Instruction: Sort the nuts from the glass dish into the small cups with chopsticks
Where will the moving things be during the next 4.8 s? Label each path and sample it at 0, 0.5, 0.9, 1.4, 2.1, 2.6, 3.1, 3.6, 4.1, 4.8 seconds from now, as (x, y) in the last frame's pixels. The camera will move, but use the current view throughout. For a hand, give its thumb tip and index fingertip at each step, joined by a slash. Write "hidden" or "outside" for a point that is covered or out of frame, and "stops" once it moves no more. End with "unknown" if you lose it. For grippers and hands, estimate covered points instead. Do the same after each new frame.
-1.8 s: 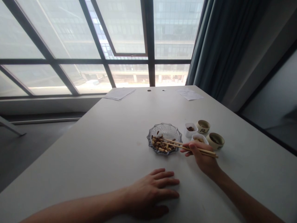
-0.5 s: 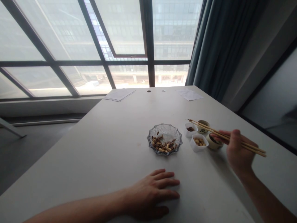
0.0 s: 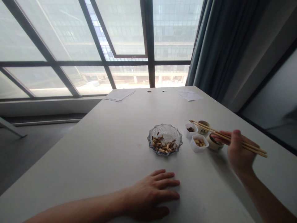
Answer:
pair of wooden chopsticks: (228, 138) (218, 140) (197, 149) (191, 150) (227, 138) (219, 143) (197, 147) (191, 150) (226, 141) (249, 139)
right hand: (232, 128)/(219, 133) (221, 132)/(210, 135) (194, 143)/(189, 148) (191, 144)/(184, 149) (229, 129)/(218, 133) (221, 135)/(210, 137) (192, 144)/(189, 152) (188, 148)/(184, 154) (222, 133)/(215, 135) (250, 124)/(241, 135)

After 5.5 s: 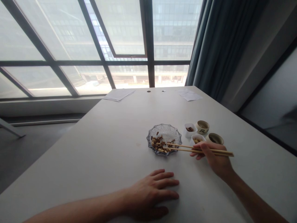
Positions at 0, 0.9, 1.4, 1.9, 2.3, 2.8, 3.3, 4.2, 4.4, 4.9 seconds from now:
pair of wooden chopsticks: (199, 149) (184, 150) (187, 148) (235, 134) (245, 134) (216, 137) (185, 143) (181, 145) (184, 143) (180, 145)
small tan nut: hidden hidden (159, 140) (195, 116) hidden hidden hidden hidden hidden hidden
right hand: (200, 142)/(194, 147) (184, 146)/(180, 150) (188, 143)/(183, 146) (236, 126)/(228, 129) (243, 125)/(238, 129) (219, 134)/(211, 134) (188, 144)/(184, 142) (184, 144)/(178, 143) (186, 141)/(181, 142) (181, 145)/(177, 145)

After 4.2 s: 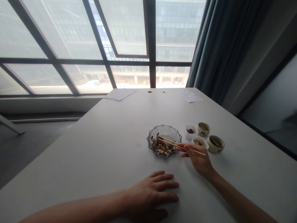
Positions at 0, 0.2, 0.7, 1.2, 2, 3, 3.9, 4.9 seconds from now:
pair of wooden chopsticks: (182, 147) (185, 144) (180, 147) (185, 145) (244, 134) (191, 150) (189, 151) (236, 136)
small tan nut: hidden hidden hidden hidden hidden hidden (163, 142) (205, 123)
right hand: (185, 145)/(179, 145) (187, 143)/(182, 143) (182, 147)/(177, 146) (188, 142)/(183, 143) (246, 128)/(240, 131) (196, 146)/(190, 149) (192, 147)/(186, 150) (237, 130)/(230, 133)

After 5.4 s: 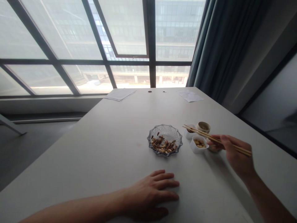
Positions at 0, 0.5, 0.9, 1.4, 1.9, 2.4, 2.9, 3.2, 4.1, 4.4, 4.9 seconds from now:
pair of wooden chopsticks: (217, 139) (184, 148) (178, 144) (183, 142) (239, 137) (223, 138) (181, 145) (177, 143) (181, 143) (181, 146) (195, 142)
small tan nut: hidden hidden hidden (158, 137) (200, 124) hidden hidden hidden hidden hidden hidden
right hand: (219, 135)/(212, 136) (187, 142)/(180, 146) (179, 139)/(175, 143) (185, 137)/(181, 140) (240, 130)/(233, 133) (224, 133)/(217, 135) (181, 140)/(177, 143) (179, 138)/(175, 142) (181, 138)/(178, 141) (180, 141)/(177, 144) (197, 137)/(192, 139)

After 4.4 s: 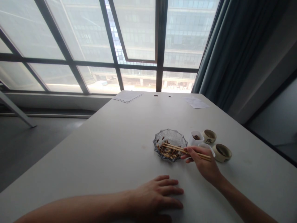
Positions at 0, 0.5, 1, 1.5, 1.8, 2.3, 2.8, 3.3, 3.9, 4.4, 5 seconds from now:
pair of wooden chopsticks: (187, 152) (202, 150) (251, 148) (245, 148) (201, 152) (186, 151) (184, 150) (185, 151) (239, 143) (254, 150) (208, 150)
small tan nut: hidden (172, 138) (212, 128) hidden hidden hidden hidden hidden hidden hidden hidden
small tan nut: hidden hidden hidden hidden hidden hidden hidden (162, 144) (200, 125) hidden hidden
right hand: (187, 147)/(183, 150) (204, 144)/(198, 146) (254, 143)/(246, 144) (248, 144)/(239, 144) (207, 149)/(199, 149) (188, 145)/(183, 149) (187, 145)/(181, 148) (188, 146)/(183, 150) (245, 139)/(237, 141) (258, 144)/(251, 146) (216, 144)/(206, 147)

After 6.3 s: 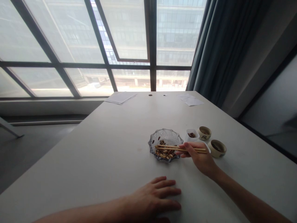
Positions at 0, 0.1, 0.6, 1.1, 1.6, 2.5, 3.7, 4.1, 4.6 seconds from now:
pair of wooden chopsticks: (182, 149) (183, 149) (234, 140) (245, 143) (218, 142) (197, 153) (258, 142) (211, 148) (193, 153)
small tan nut: (157, 147) (158, 146) (194, 125) hidden hidden hidden hidden hidden hidden
pale peanut: hidden hidden hidden hidden hidden (168, 152) (209, 142) hidden hidden
right hand: (184, 142)/(179, 147) (186, 142)/(180, 147) (239, 136)/(231, 137) (248, 138)/(240, 138) (221, 136)/(212, 137) (198, 146)/(191, 152) (259, 131)/(247, 137) (215, 141)/(206, 146) (193, 147)/(188, 153)

